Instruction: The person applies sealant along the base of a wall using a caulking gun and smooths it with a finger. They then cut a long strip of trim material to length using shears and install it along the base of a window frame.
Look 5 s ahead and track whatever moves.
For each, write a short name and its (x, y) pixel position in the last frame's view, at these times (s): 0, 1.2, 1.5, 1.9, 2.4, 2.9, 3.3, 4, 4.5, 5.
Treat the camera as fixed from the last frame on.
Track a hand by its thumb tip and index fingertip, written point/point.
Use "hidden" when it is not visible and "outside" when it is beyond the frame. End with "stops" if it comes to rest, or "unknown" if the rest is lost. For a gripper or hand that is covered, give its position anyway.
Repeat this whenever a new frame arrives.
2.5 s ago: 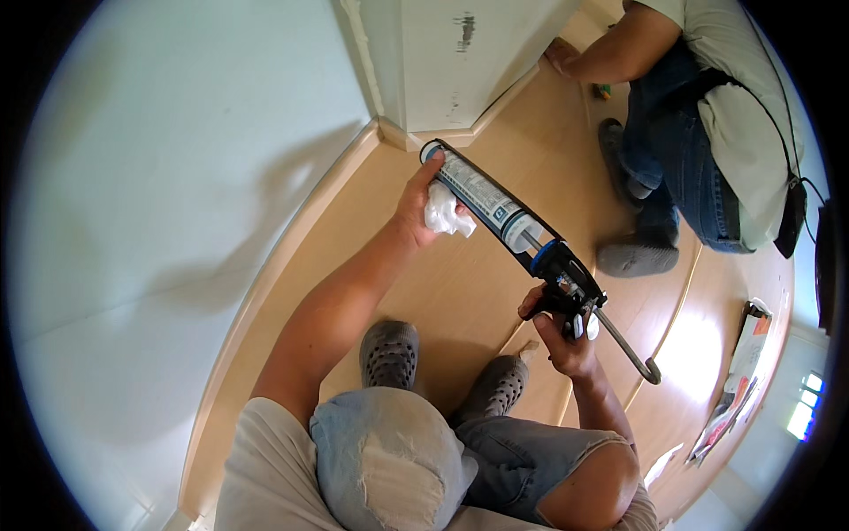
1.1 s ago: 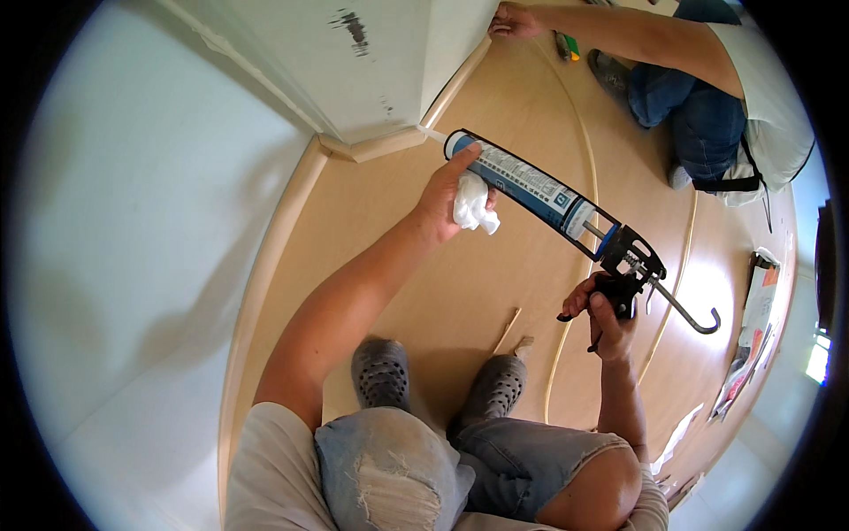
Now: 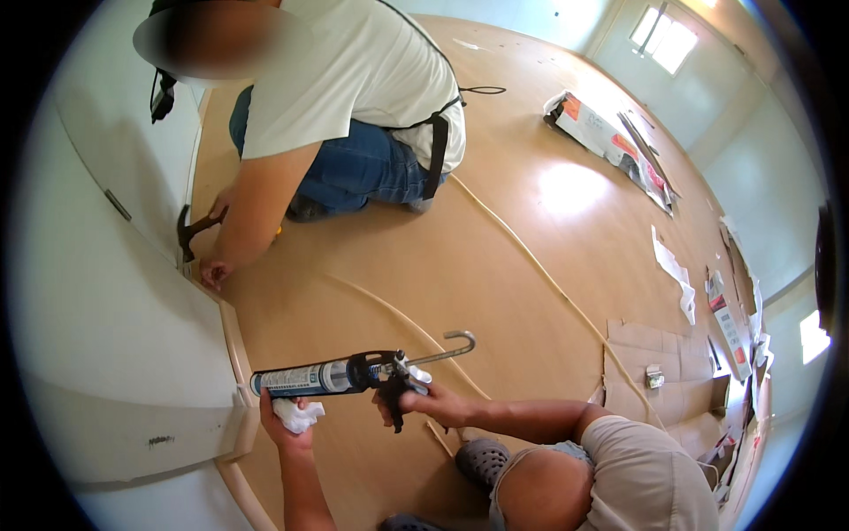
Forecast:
caulking gun with blue and white sealant tube: (350, 374) (363, 330) (370, 339) (383, 347) (378, 353) (381, 356) (395, 367) (397, 434) (399, 437) (384, 447)
crumpled white tissue: (297, 416) (324, 376) (334, 387) (343, 401) (337, 408) (335, 408) (339, 444) (368, 503) stops
left hand: (260, 386)/(276, 379) (285, 355)/(300, 353) (294, 367)/(308, 365) (303, 379)/(320, 378) (299, 382)/(315, 380) (299, 380)/(317, 381) (299, 414)/(325, 414) (342, 480)/(358, 484) (348, 478)/(364, 477) (344, 476)/(366, 476)
right hand: (403, 396)/(382, 402) (417, 386)/(409, 388) (425, 396)/(420, 398) (433, 395)/(432, 400) (430, 395)/(431, 401) (429, 398)/(433, 407) (477, 331)/(439, 385) (301, 310)/(289, 302) (285, 320)/(270, 294) (283, 409)/(282, 367)

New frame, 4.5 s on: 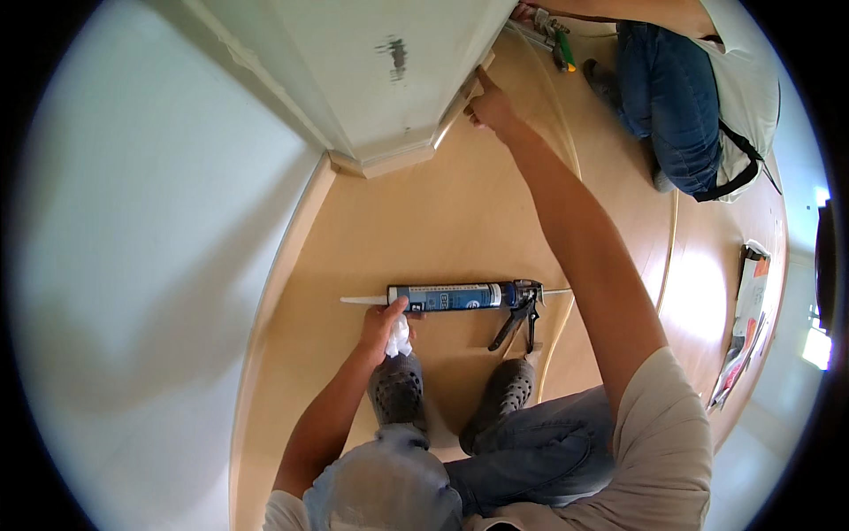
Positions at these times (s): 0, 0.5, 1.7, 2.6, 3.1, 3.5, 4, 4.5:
caulking gun with blue and white sealant tube: (478, 296) (456, 293) (489, 291) stops
crumpled white tissue: (398, 337) (401, 335) (444, 324) hidden hidden hidden outside hidden
left hand: (404, 299)/(411, 305) (402, 294)/(415, 306) (428, 284)/(450, 289) (289, 457)/(288, 454) outside unknown
right hand: (476, 103)/(478, 68) (398, 181)/(437, 141) (491, 374)/(460, 343) (633, 366)/(634, 352) outside outside outside outside

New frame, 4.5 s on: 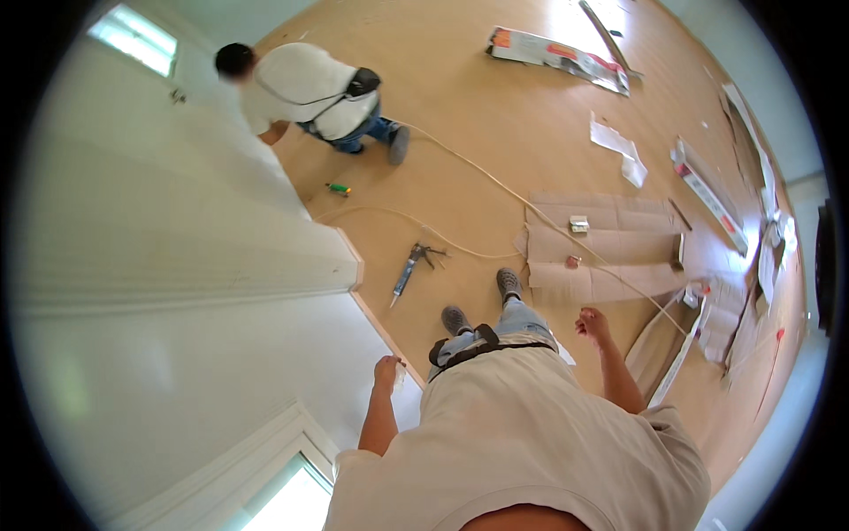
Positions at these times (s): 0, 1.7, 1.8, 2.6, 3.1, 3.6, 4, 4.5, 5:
caulking gun with blue and white sealant tube: (409, 268) (409, 268) (409, 268) (409, 268) (409, 268) (409, 268) (437, 289) (403, 265) (367, 180)
crumpled white tissue: (399, 376) (428, 329) (421, 325) (479, 265) (465, 247) (440, 272) (436, 299) (410, 270) (366, 190)
left hand: (395, 356)/(400, 360) (416, 310)/(422, 312) (409, 307)/(416, 309) (455, 259)/(462, 259) (445, 247)/(452, 247) (429, 275)/(432, 275) (417, 297)/(429, 300) (394, 279)/(398, 277) (351, 197)/(356, 191)
right hand: (581, 313)/(579, 311) (580, 219)/(579, 222) (575, 214)/(574, 217) (480, 69)/(482, 72) (423, 87)/(426, 89) (366, 145)/(365, 146) (359, 167)/(356, 171) (377, 172)/(373, 178) (364, 155)/(365, 163)

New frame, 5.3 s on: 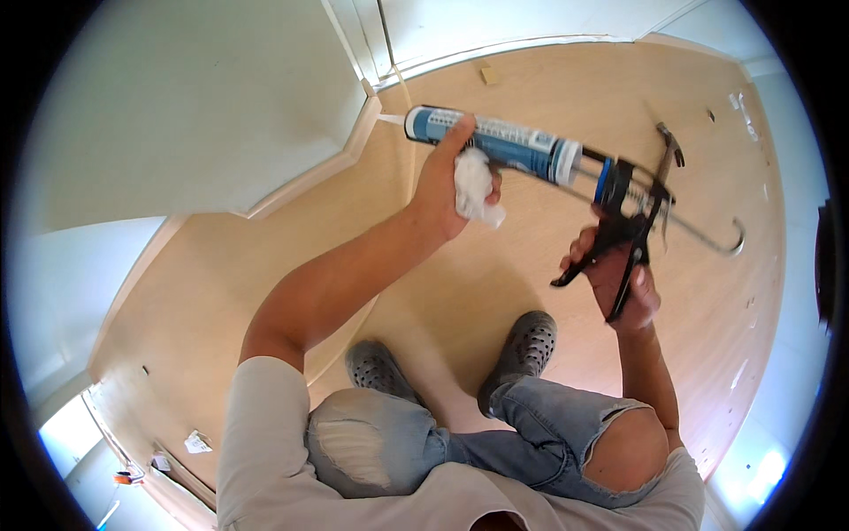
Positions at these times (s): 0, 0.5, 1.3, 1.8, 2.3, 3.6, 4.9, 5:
caulking gun with blue and white sealant tube: (557, 159) (507, 79) (508, 80) (516, 117) (520, 123) (649, 145) (565, 93) (564, 95)
crumpled white tissue: (475, 187) (449, 114) (452, 119) (459, 142) (460, 146) (464, 195) (416, 164) (437, 152)
left hand: (467, 119)/(491, 144) (431, 63)/(455, 74) (432, 69)/(456, 82) (446, 90)/(465, 106) (449, 95)/(468, 113) (448, 133)/(473, 143) (428, 110)/(428, 117) (441, 95)/(447, 110)
right hand: (640, 266)/(587, 213) (564, 134)/(546, 133) (568, 122)/(546, 127) (565, 163)/(543, 166) (568, 168)/(546, 172) (735, 226)/(680, 189) (654, 127)/(631, 115) (649, 127)/(627, 121)

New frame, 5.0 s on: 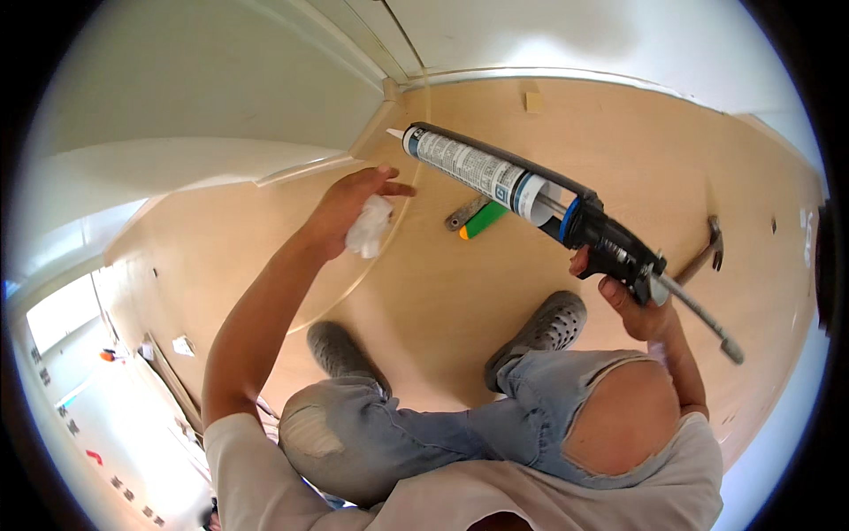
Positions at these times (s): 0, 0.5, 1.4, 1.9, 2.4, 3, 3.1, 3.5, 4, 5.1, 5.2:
caulking gun with blue and white sealant tube: (533, 196) (507, 216) (532, 214) (568, 181) (551, 143) (557, 152) (557, 154) (550, 158) (550, 145) (553, 185) (557, 185)
crumpled white tissue: (369, 227) (433, 188) (450, 181) (455, 170) (444, 146) (455, 146) (455, 146) (455, 151) (455, 148) (451, 178) (455, 178)
left hand: (388, 168)/(402, 179) (413, 133)/(434, 138) (427, 124)/(446, 128) (440, 116)/(449, 121) (428, 97)/(438, 100) (448, 99)/(441, 103) (450, 98)/(442, 104) (453, 104)/(447, 107) (448, 102)/(446, 109) (456, 131)/(449, 134) (457, 132)/(450, 134)
right hand: (601, 287)/(589, 259) (571, 289)/(564, 249) (580, 291)/(576, 260) (670, 276)/(596, 240) (592, 217)/(577, 190) (596, 216)/(575, 199) (594, 215)/(573, 201) (586, 214)/(565, 203) (626, 206)/(569, 188) (601, 241)/(567, 230) (611, 239)/(568, 228)

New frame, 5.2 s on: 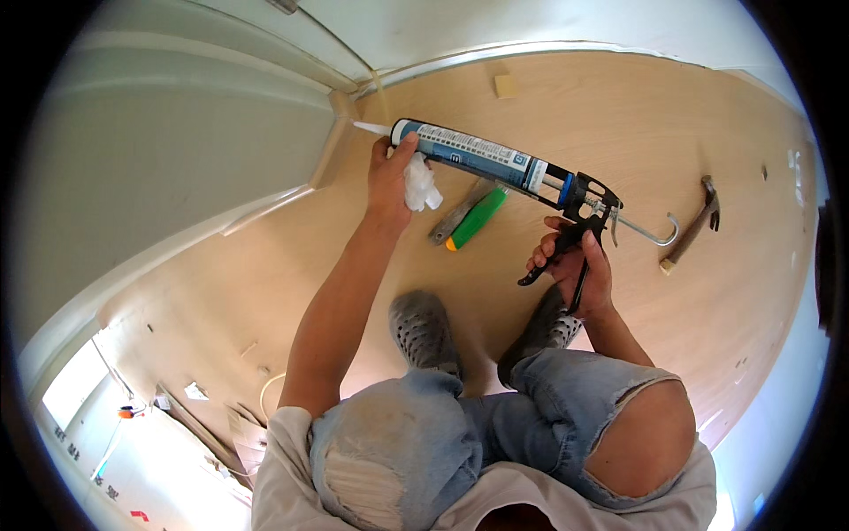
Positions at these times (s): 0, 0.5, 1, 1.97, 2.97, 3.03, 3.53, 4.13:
caulking gun with blue and white sealant tube: (531, 174) (518, 223) (496, 259) (528, 251) stops
crumpled white tissue: (421, 185) (400, 279) (416, 311) (443, 307) hidden hidden (368, 169) (386, 149)
green utility knife: (476, 219) (476, 219) (476, 219) (503, 122) (386, 102) (387, 102) (413, 91) (585, 69)
thin white plastic strip: (531, 48) (531, 48) (531, 48) (531, 48) (531, 48) (531, 48) (531, 48) (510, 67)
left hand: (413, 135)/(406, 136) (395, 232)/(403, 221) (423, 275)/(419, 260) (456, 274)/(455, 267) (425, 174)/(415, 158) (401, 140)/(385, 115) (385, 123)/(362, 105) (381, 111)/(354, 117)
right hand: (597, 229)/(549, 220) (613, 227)/(562, 248) (492, 226)/(494, 216) (528, 130)/(537, 115) (425, 103)/(417, 91) (416, 104)/(414, 95) (424, 96)/(427, 93) (605, 87)/(598, 76)

